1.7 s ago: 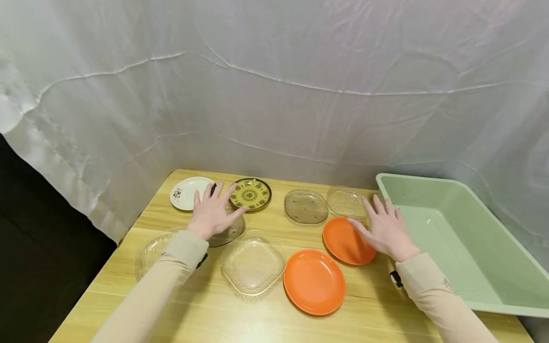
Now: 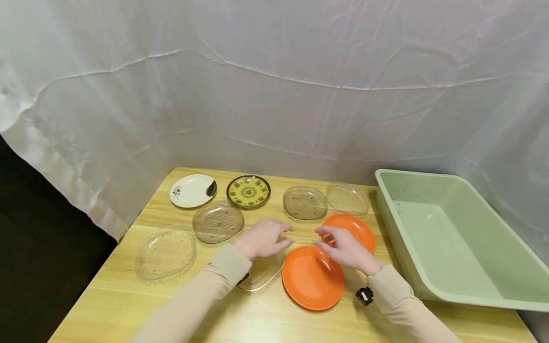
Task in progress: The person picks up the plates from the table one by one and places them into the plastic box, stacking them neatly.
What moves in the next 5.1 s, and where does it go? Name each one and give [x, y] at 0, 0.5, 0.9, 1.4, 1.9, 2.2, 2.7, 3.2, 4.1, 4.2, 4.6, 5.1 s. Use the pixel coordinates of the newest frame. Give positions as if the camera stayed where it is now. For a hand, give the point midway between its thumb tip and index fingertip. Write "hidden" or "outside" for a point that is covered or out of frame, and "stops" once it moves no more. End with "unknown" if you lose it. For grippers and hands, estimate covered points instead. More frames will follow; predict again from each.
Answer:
orange plastic plate: [313, 277] [313, 277] [312, 277] [314, 279] [314, 274] [315, 267] [313, 250] [314, 233] [316, 215] [316, 215] [319, 215] [321, 215]
left hand: [295, 235] [311, 245] [312, 254] [308, 256] [311, 249] [313, 240] [306, 224] [299, 212] [294, 204] [295, 204] [297, 206] [300, 208]
right hand: [317, 238] [327, 240] [334, 240] [337, 239] [342, 235] [345, 232] [345, 228] [344, 220] [341, 211] [340, 210] [341, 209] [347, 211]

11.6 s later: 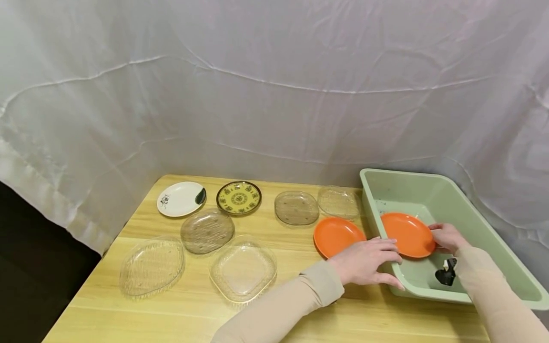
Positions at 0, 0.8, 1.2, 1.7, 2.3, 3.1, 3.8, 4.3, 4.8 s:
orange plastic plate: [339, 237] [339, 237] [339, 237] [343, 243] [343, 242] [324, 249] [312, 254] [305, 254] [300, 250]
left hand: [403, 276] [403, 268] [359, 223] [326, 227] [323, 235] [306, 243] [295, 246] [292, 233] [289, 227]

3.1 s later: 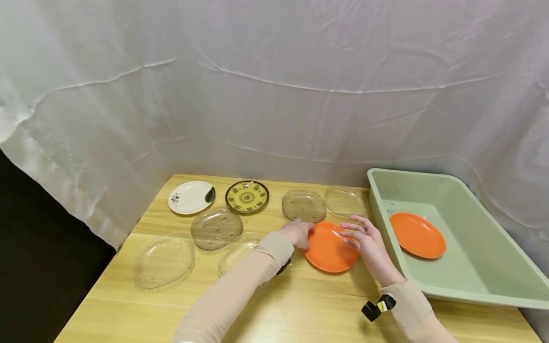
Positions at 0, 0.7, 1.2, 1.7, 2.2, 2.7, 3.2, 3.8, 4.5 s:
orange plastic plate: [330, 247] [318, 251] [311, 251] [307, 247] [304, 240] [308, 226] [311, 217] stops
left hand: [313, 242] [301, 244] [299, 232] [296, 225] [295, 218] [295, 208] [291, 201] stops
right hand: [350, 223] [348, 225] [347, 226] [346, 228] [342, 229] [342, 221] [341, 214] [336, 210] [334, 212]

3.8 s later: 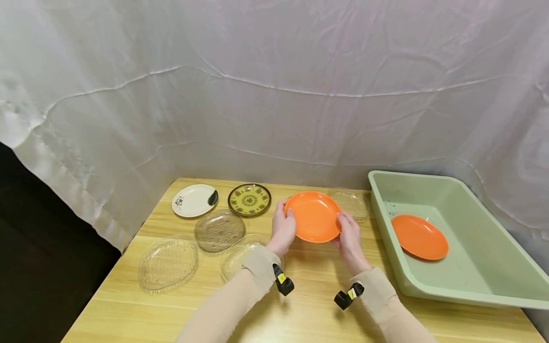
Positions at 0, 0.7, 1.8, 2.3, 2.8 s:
orange plastic plate: [313, 216] [316, 219] [320, 220] [331, 218] [354, 214]
left hand: [294, 204] [295, 205] [296, 203] [296, 199] [313, 199]
right hand: [337, 212] [336, 214] [339, 219] [352, 218] [376, 212]

